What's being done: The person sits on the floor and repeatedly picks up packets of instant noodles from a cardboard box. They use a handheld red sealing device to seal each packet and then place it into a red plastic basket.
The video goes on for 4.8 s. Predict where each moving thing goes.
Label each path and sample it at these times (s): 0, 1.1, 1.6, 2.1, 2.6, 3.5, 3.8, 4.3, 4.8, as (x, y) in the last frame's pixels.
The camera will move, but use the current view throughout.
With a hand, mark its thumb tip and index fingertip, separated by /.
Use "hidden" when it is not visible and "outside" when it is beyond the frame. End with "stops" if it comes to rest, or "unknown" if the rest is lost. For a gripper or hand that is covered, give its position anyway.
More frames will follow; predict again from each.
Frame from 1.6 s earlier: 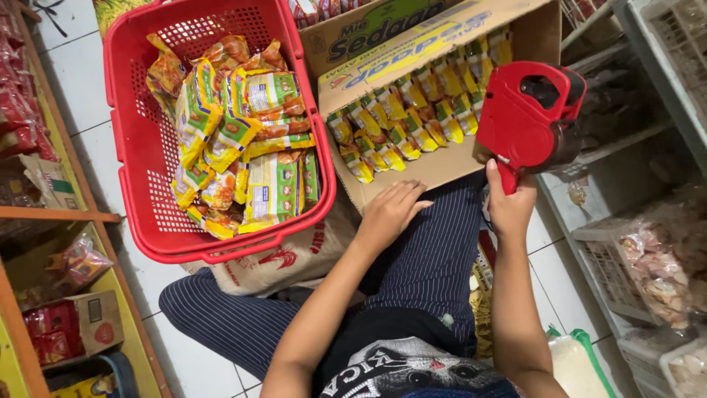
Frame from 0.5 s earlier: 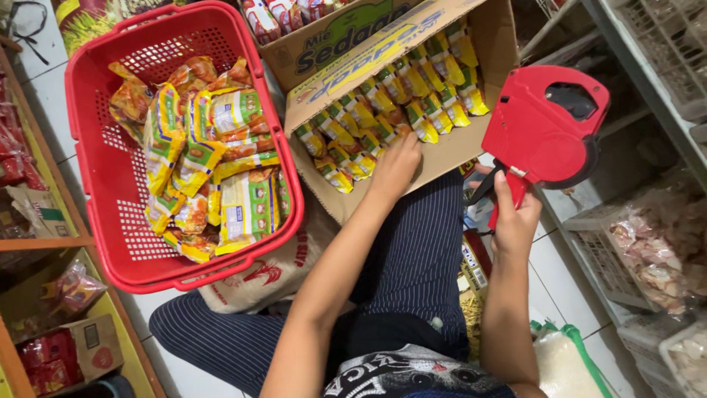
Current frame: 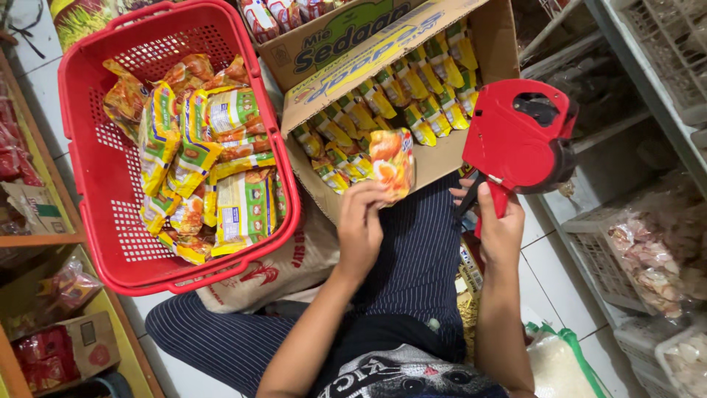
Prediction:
red handheld labeling gun: (519, 138) (500, 150) (377, 234) (342, 250) (417, 199) (512, 111) (487, 118) (485, 121) (460, 128)
yellow instant noodle packet: (391, 164) (388, 227) (251, 211) (238, 207) (228, 207) (235, 198) stops
yellow instant noodle packet: hidden hidden hidden hidden hidden (386, 137) (389, 139) (381, 175) (386, 212)
left hand: (376, 201)/(381, 196) (360, 262)/(351, 224) (242, 256)/(217, 229) (229, 255)/(206, 231) (235, 274)/(176, 242) (399, 159)/(395, 137) (398, 151)/(395, 144) (371, 209)/(374, 202) (347, 248)/(348, 250)
right hand: (483, 186)/(479, 174) (442, 239)/(451, 209) (374, 292)/(368, 272) (352, 303)/(347, 285) (402, 259)/(400, 242) (474, 163)/(464, 152) (456, 169)/(441, 167) (454, 172)/(440, 169) (451, 189)/(437, 178)

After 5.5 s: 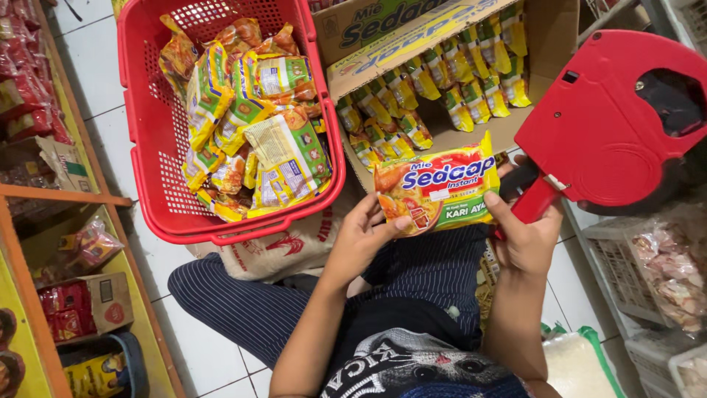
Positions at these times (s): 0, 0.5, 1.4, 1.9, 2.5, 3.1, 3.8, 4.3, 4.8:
red handheld labeling gun: (613, 124) (624, 123) (425, 199) (450, 174) (583, 131) (565, 111) (572, 111) (573, 113) (548, 116)
yellow instant noodle packet: (437, 191) (374, 161) (337, 141) (252, 162) (249, 167) stops
yellow instant noodle packet: (414, 129) (414, 129) (414, 129) (414, 129) (414, 129) (421, 125) (420, 126) (424, 144) (431, 188)
left hand: (404, 220)/(401, 188) (352, 204)/(335, 166) (328, 188)/(306, 177) (275, 213)/(227, 188) (424, 217)/(416, 190) (442, 151)/(430, 121) (429, 133)/(412, 144) (422, 169)/(412, 164) (394, 214)/(401, 192)
right hand: (488, 198)/(519, 160) (522, 198)/(528, 167) (411, 254)/(411, 231) (424, 232)/(434, 206) (505, 185)/(513, 173) (494, 149)/(501, 135) (500, 145)/(506, 130) (501, 149)/(508, 133) (492, 164)/(492, 158)

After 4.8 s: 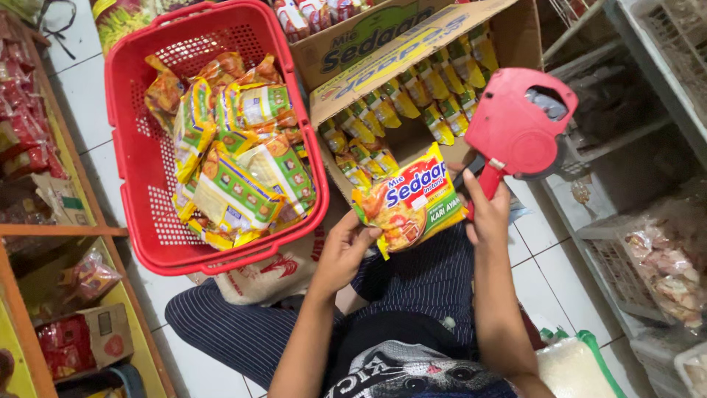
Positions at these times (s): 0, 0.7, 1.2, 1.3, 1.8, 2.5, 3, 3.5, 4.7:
red handheld labeling gun: (519, 124) (521, 143) (514, 152) (517, 152) (555, 149) (556, 149) (557, 152) (544, 157) (433, 202)
yellow instant noodle packet: (410, 202) (421, 217) (413, 228) (415, 229) (435, 213) (434, 210) (437, 210) (413, 210) (263, 130)
left hand: (377, 230)/(383, 208) (367, 226)/(365, 197) (352, 210)/(362, 204) (350, 208)/(362, 203) (393, 231)/(395, 219) (379, 221)/(388, 218) (387, 234)/(391, 215) (396, 232)/(394, 212) (274, 198)/(234, 180)
right hand: (471, 173)/(471, 167) (462, 225)/(474, 216) (461, 230)/(469, 220) (464, 229)/(472, 220) (485, 218)/(490, 202) (485, 219)/(488, 209) (488, 219)/(490, 203) (488, 221)/(491, 210) (431, 256)/(433, 238)

